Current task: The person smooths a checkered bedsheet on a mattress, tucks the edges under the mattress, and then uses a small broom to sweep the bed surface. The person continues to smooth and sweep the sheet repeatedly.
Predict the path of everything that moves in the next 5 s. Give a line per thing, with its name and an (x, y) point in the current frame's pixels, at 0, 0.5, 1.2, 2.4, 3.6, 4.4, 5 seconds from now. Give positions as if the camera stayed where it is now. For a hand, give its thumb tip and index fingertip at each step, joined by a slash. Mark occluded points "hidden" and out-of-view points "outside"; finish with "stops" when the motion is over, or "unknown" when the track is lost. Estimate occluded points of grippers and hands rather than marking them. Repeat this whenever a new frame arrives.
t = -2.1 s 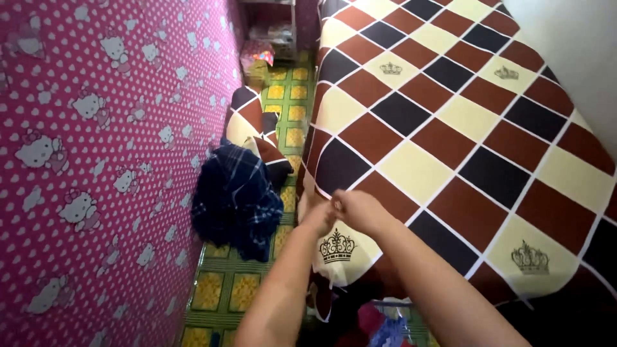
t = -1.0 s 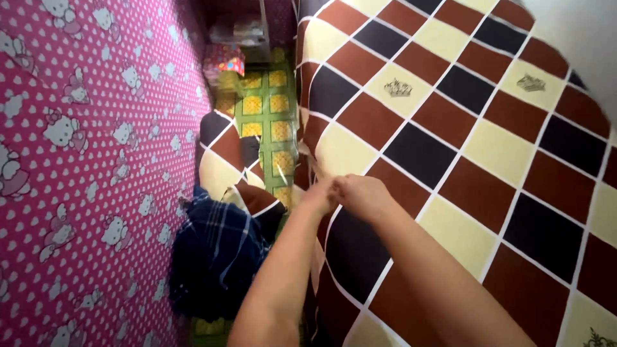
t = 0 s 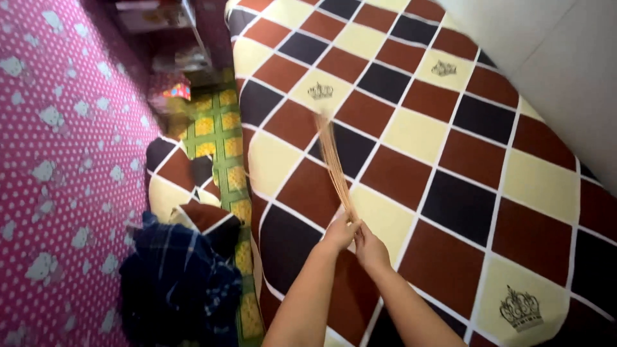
small tan stick broom: (336, 175) (386, 160) (295, 218) (212, 130) (209, 47) (213, 4) (215, 14)
left hand: (358, 225)/(350, 215) (387, 223)/(375, 212) (301, 240)/(303, 220) (244, 148)/(249, 155) (241, 88)/(242, 87) (227, 28)/(234, 29) (237, 34)/(239, 37)
right hand: (354, 239)/(356, 226) (383, 231)/(384, 225) (301, 217)/(305, 213) (234, 151)/(234, 147) (212, 43)/(219, 46) (223, 5)/(223, 6) (221, 4)/(222, 6)

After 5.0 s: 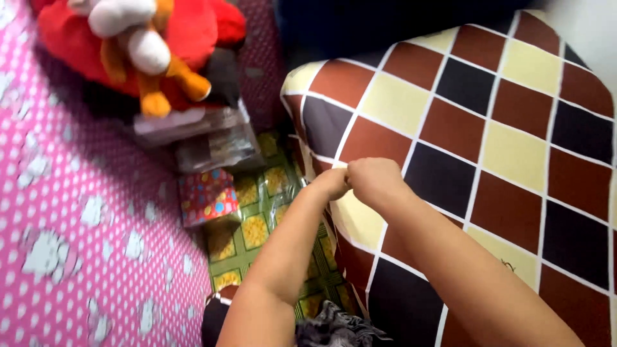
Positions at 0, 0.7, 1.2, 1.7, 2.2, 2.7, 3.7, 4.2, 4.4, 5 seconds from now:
small tan stick broom: (326, 169) (291, 88) (304, 105) (333, 101) (386, 85) (409, 154) (475, 166) (437, 164) (505, 138) (412, 150)
left hand: (353, 186)/(351, 185) (300, 105)/(313, 107) (306, 116)/(309, 120) (328, 112)/(330, 113) (410, 127)/(414, 114) (440, 201)/(426, 197) (491, 228)/(496, 217) (437, 207)/(463, 217) (490, 184)/(492, 185) (444, 182)/(436, 179)
right hand: (359, 181)/(360, 184) (306, 94)/(307, 99) (307, 99)/(311, 97) (338, 94)/(339, 90) (425, 146)/(430, 130) (454, 229)/(450, 214) (518, 261)/(518, 243) (480, 223)/(479, 213) (506, 213)/(512, 200) (464, 200)/(460, 193)

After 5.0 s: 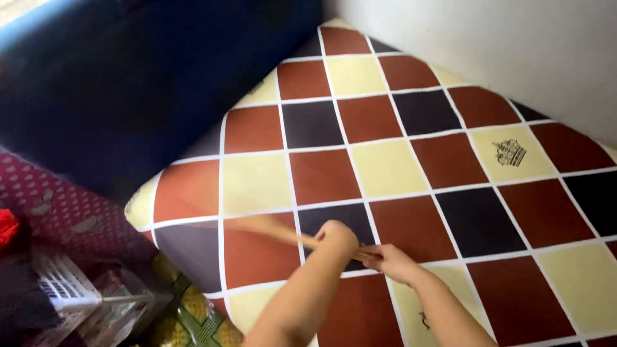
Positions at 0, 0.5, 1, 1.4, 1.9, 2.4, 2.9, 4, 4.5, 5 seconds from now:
small tan stick broom: (294, 236) (236, 281) (241, 249) (344, 117) (305, 187) (331, 191) (308, 162) (399, 128) (477, 151) (436, 167)
left hand: (342, 251)/(335, 249) (304, 268)/(302, 255) (305, 252)/(301, 243) (376, 151)/(373, 140) (315, 189)/(307, 187) (327, 193)/(319, 189) (361, 152)/(353, 131) (420, 163)/(417, 160) (453, 175)/(444, 182) (483, 218)/(479, 232)
right hand: (368, 265)/(362, 254) (336, 266)/(332, 257) (342, 256)/(335, 243) (394, 170)/(394, 159) (344, 172)/(339, 167) (352, 188)/(349, 183) (367, 179)/(368, 180) (444, 175)/(445, 171) (481, 203)/(483, 200) (484, 240)/(477, 239)

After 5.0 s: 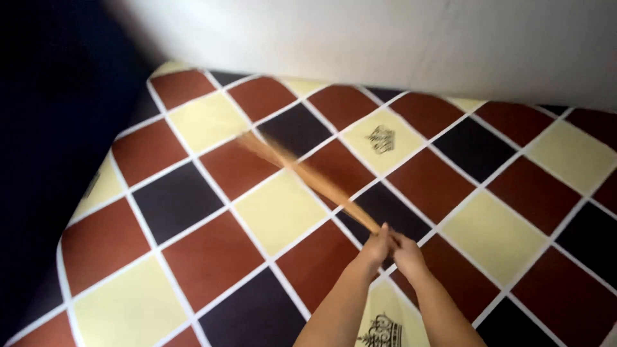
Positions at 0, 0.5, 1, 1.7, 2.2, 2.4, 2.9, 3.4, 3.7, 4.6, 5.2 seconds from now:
small tan stick broom: (323, 186) (370, 197) (284, 196) (241, 191) (194, 226) outside (202, 338) (245, 340) outside outside (423, 322)
left hand: (382, 224)/(386, 234) (397, 249)/(403, 254) (325, 228)/(323, 226) (283, 233)/(286, 227) (248, 251)/(244, 251) (238, 346)/(233, 341) outside outside/(296, 326) outside outside outside
right hand: (393, 240)/(388, 239) (417, 266)/(413, 260) (348, 253)/(347, 240) (291, 238)/(291, 233) (268, 262)/(262, 259) (263, 331)/(256, 324) outside outside outside outside outside

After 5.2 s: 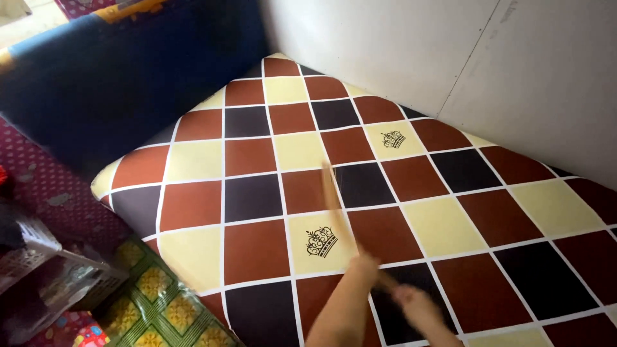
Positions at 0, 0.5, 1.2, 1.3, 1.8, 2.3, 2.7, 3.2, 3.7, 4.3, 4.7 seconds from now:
small tan stick broom: (345, 231) (330, 207) (278, 223) (256, 252) (295, 210) (350, 223) (357, 261) (362, 235) (338, 218) (346, 228) (350, 248)
left hand: (375, 276)/(367, 261) (344, 260)/(348, 248) (314, 262)/(315, 253) (300, 276)/(293, 271) (327, 239)/(323, 232) (387, 267)/(379, 250) (391, 296)/(383, 290) (390, 269)/(387, 260) (374, 246)/(364, 234) (385, 254)/(375, 239) (396, 254)/(388, 249)
right hand: (398, 291)/(397, 291) (381, 277)/(377, 271) (336, 269)/(333, 272) (321, 284)/(319, 282) (340, 253)/(340, 247) (410, 279)/(408, 274) (421, 311)/(415, 303) (418, 283)/(416, 279) (412, 259)/(407, 245) (435, 267)/(428, 256) (464, 265)/(455, 259)

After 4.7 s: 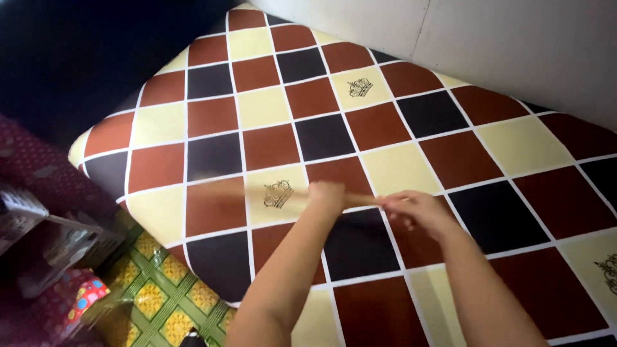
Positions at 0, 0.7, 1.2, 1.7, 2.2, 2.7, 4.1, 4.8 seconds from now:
small tan stick broom: (289, 196) (330, 143) (312, 155) (350, 121) (405, 126) (476, 146) (481, 188) (514, 232)
left hand: (340, 200)/(335, 196) (375, 167)/(365, 147) (330, 178)/(326, 168) (381, 150)/(373, 152) (408, 135)/(404, 148) (464, 165)/(459, 169) (478, 238)/(463, 233) (505, 285)/(499, 283)
right hand: (390, 202)/(386, 199) (405, 174)/(399, 173) (366, 191)/(364, 198) (379, 163)/(373, 177) (399, 173)/(392, 179) (446, 182)/(435, 189) (476, 245)/(466, 250) (490, 312)/(477, 310)

